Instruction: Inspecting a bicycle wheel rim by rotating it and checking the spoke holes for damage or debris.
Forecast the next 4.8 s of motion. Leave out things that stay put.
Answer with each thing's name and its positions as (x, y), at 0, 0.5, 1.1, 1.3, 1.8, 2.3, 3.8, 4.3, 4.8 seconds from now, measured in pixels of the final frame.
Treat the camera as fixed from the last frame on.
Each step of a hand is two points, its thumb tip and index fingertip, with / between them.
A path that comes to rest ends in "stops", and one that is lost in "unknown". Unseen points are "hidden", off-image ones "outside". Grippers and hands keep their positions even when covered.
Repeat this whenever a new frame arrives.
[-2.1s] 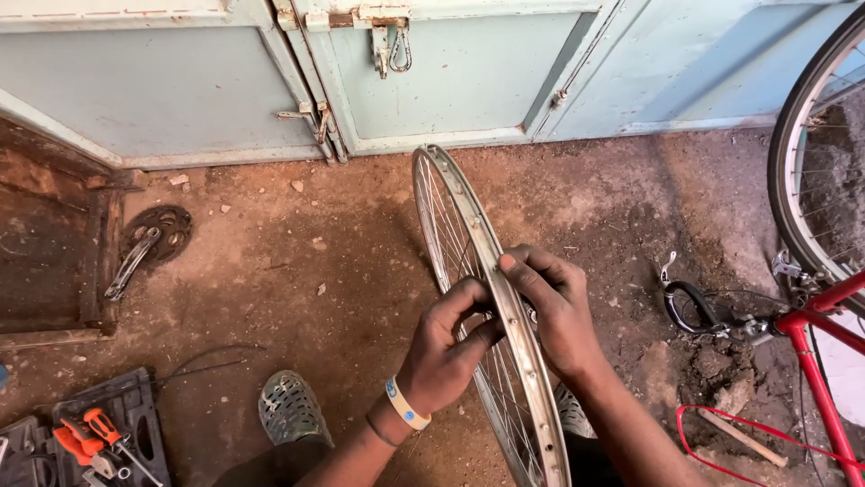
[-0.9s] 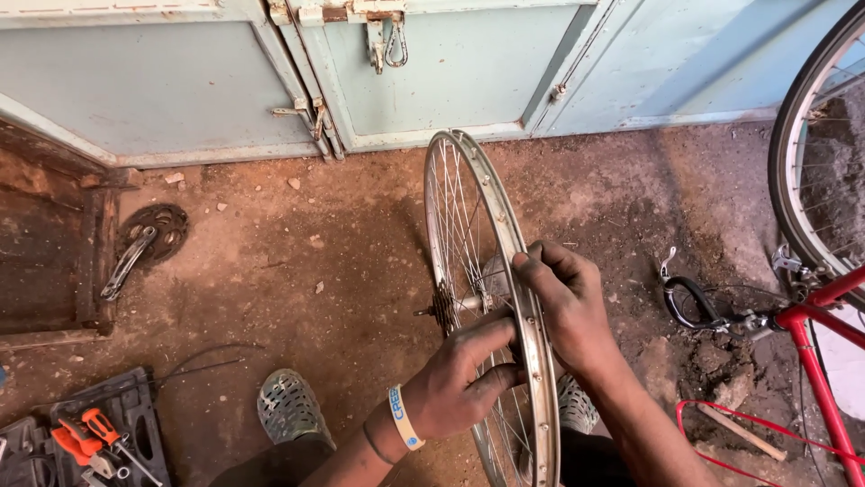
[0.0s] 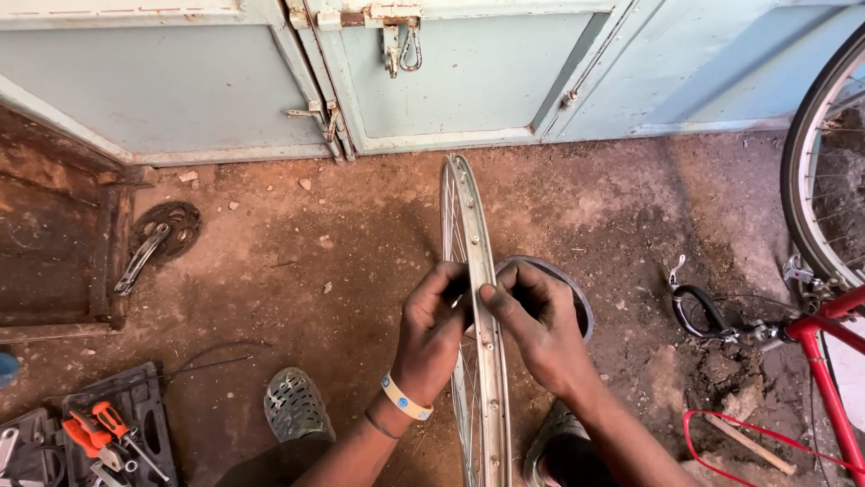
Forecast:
silver spoked bicycle wheel without tire: (477, 325) (483, 324) (480, 311) (487, 314) (493, 314) (500, 307) (520, 313) (518, 312) (520, 319)
left hand: (475, 296)/(483, 286) (479, 294)/(497, 289) (487, 305)/(484, 318) (502, 334)/(499, 339) (517, 356)/(504, 356) (528, 379)/(506, 372) (556, 384)/(530, 382) (552, 374)/(542, 380) (552, 397)/(536, 403)
right hand: (479, 287)/(493, 311) (492, 296)/(507, 327) (504, 302)/(507, 331) (542, 256)/(544, 292) (531, 262)/(528, 263) (533, 273)/(528, 274) (559, 260)/(553, 261) (547, 253)/(545, 262) (569, 233)/(560, 263)

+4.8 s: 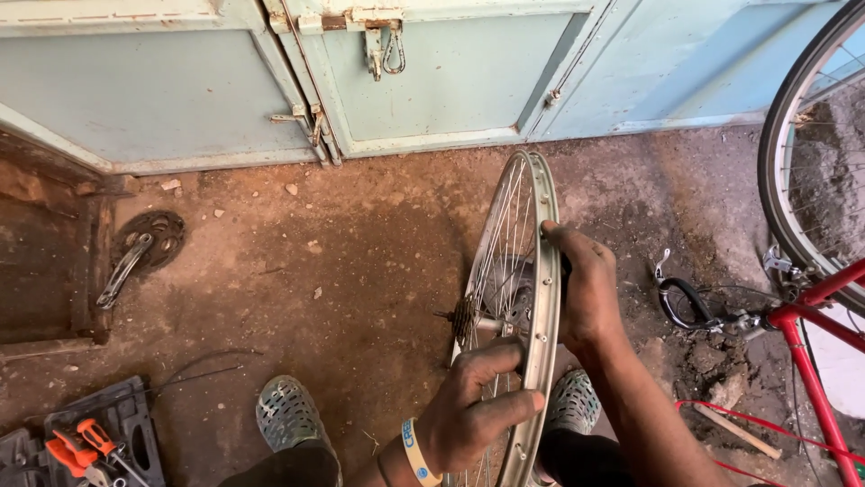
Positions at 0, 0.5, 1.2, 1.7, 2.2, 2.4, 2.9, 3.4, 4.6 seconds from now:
silver spoked bicycle wheel without tire: (507, 319) (510, 322) (520, 331) (527, 322) (519, 294) (506, 316) (503, 321) (500, 323) (473, 335)
left hand: (540, 395)/(525, 402) (536, 407)/(536, 410) (569, 474)/(543, 466) (578, 479)/(548, 463) (532, 441)/(503, 431) (532, 430)/(505, 425) (528, 439)/(510, 432) (516, 367)/(483, 398) (480, 309)/(488, 303)
right hand: (553, 231)/(546, 261) (572, 221)/(551, 242) (569, 218)/(550, 244) (579, 229)/(572, 251) (581, 235)/(559, 219) (551, 250)/(536, 222) (527, 243)/(538, 241) (532, 246)/(533, 246) (497, 280)/(478, 261)

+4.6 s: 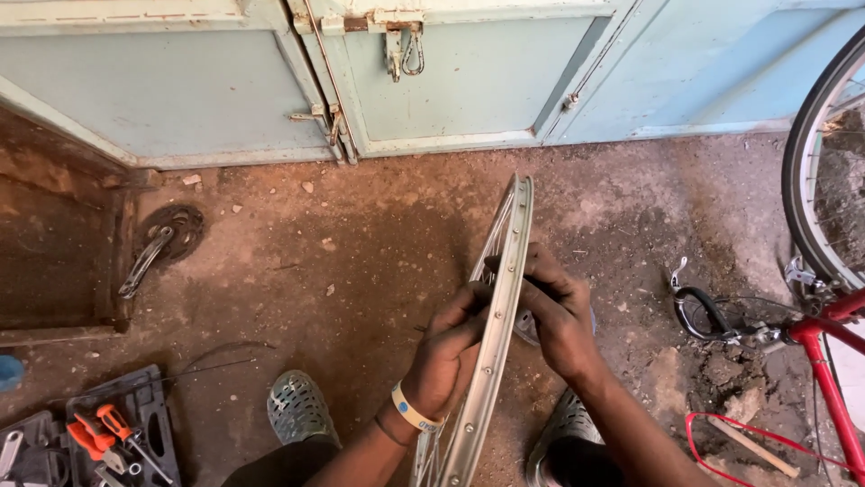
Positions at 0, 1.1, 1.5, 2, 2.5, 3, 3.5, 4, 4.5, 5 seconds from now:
silver spoked bicycle wheel without tire: (487, 335) (493, 331) (487, 336) (490, 335) (490, 331) (502, 325) (477, 321) (487, 319) (500, 319) (491, 327)
left hand: (494, 310)/(503, 305) (508, 323)/(514, 312) (492, 310)/(511, 301) (496, 312)/(519, 313) (499, 309)/(482, 300) (520, 325)/(524, 309) (478, 292)/(469, 279) (495, 303)/(477, 286) (510, 316)/(514, 307) (505, 312)/(505, 295)
right hand: (512, 281)/(494, 263) (507, 279)/(504, 281) (503, 278)/(503, 274) (502, 283)/(508, 279) (518, 271)/(505, 274) (539, 259)/(537, 254) (502, 293)/(480, 286) (502, 285)/(496, 282) (523, 270)/(520, 255) (514, 262)/(516, 269)

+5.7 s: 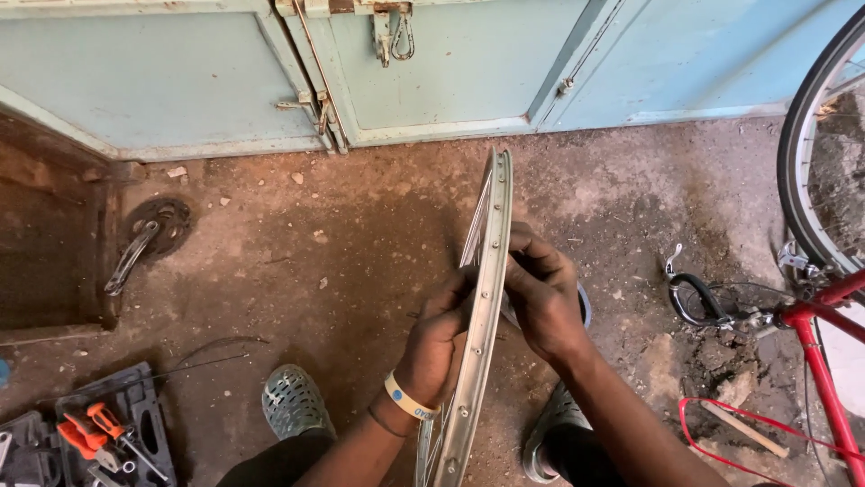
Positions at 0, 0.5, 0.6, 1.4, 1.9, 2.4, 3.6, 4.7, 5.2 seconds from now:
silver spoked bicycle wheel without tire: (476, 322) (481, 323) (479, 324) (459, 327) (501, 331) stops
left hand: (486, 299)/(498, 275) (495, 311)/(508, 288) (489, 309)/(504, 277) (472, 291)/(476, 268) (535, 326)/(554, 299) (536, 351)/(555, 305) (529, 329)/(548, 295) (536, 339)/(557, 309) (532, 330)/(553, 298)
right hand: (499, 264)/(494, 248) (500, 257)/(505, 259) (500, 263)/(504, 254) (507, 242)/(504, 233) (527, 242)/(524, 252) stops

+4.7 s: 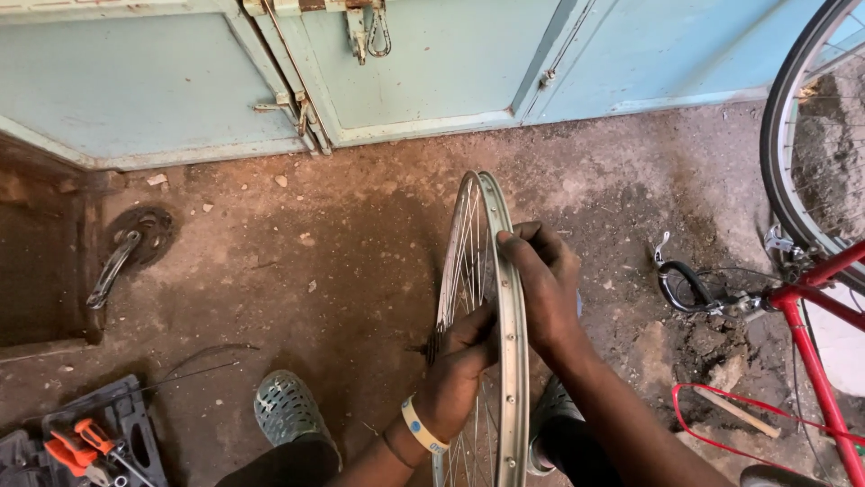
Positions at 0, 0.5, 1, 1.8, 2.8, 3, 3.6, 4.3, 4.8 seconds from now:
silver spoked bicycle wheel without tire: (484, 330) (482, 330) (483, 331) (482, 333) (478, 329) (473, 329) (462, 338) (467, 343) (456, 347)
left hand: (517, 336)/(538, 304) (513, 326)/(533, 292) (510, 326)/(527, 306) (512, 325)/(536, 290) (501, 322)/(509, 318) (483, 307)/(469, 290) (466, 268)/(468, 247) (470, 310)/(484, 274) (472, 286)/(469, 267)
right hand: (507, 238)/(504, 247) (510, 237)/(505, 248) (513, 235)/(509, 246) (515, 235)/(510, 246) (498, 248)/(497, 259) (494, 257)/(500, 256) (491, 272)/(486, 259) (491, 252)/(488, 248) (478, 246)/(479, 241)

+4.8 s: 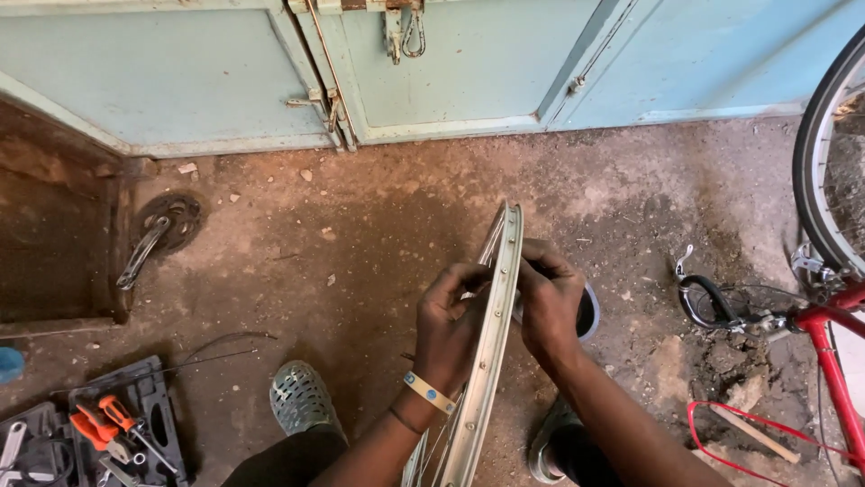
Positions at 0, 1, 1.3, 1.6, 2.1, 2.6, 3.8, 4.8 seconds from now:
silver spoked bicycle wheel without tire: (480, 346) (470, 347) (475, 347) (461, 347) (483, 343) (486, 345) (492, 346) (485, 340)
left hand: (500, 286)/(497, 268) (485, 277)/(471, 261) (483, 275)/(471, 263) (482, 275)/(485, 256) (501, 297)/(507, 281) (504, 311)/(507, 283) (509, 309)/(522, 296) (502, 316)/(508, 298)
right hand: (505, 248)/(506, 243) (492, 264)/(500, 255) (494, 269)/(507, 274) (495, 268)/(506, 271) (502, 270)/(500, 260) (497, 266)/(493, 252) (499, 279)/(503, 261) (499, 276)/(495, 261)

